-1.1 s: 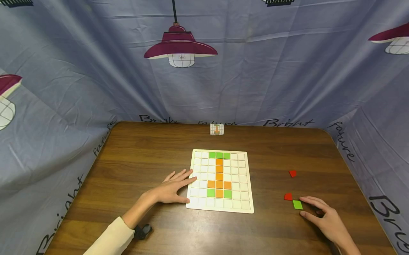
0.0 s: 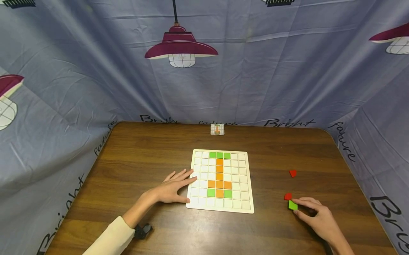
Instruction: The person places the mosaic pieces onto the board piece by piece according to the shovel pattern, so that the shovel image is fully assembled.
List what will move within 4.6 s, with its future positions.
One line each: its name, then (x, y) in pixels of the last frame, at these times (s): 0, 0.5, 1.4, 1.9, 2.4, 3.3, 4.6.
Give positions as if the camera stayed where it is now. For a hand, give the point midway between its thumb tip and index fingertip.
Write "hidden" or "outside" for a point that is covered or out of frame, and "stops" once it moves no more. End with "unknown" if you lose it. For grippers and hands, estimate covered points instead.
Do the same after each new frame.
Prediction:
green square tile: (293, 205) (255, 198) (221, 202) stops
right hand: (297, 207) (260, 201) (225, 204) (223, 204) (227, 202) (294, 196) (289, 195)

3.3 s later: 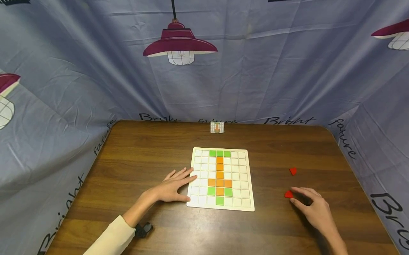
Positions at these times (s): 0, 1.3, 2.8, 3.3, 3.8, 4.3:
red quarter-circle tile: (289, 195) (286, 191) (212, 200) stops
right hand: (295, 195) (289, 193) (215, 202) stops

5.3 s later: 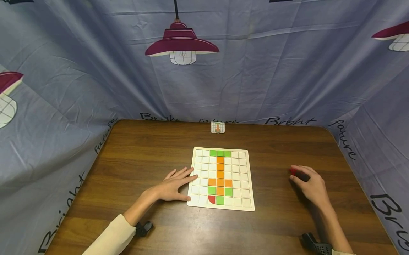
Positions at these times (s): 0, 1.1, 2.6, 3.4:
red quarter-circle tile: (293, 171) (292, 173) (238, 193) (229, 201)
right hand: (295, 172) (296, 173) (240, 196) (232, 203)

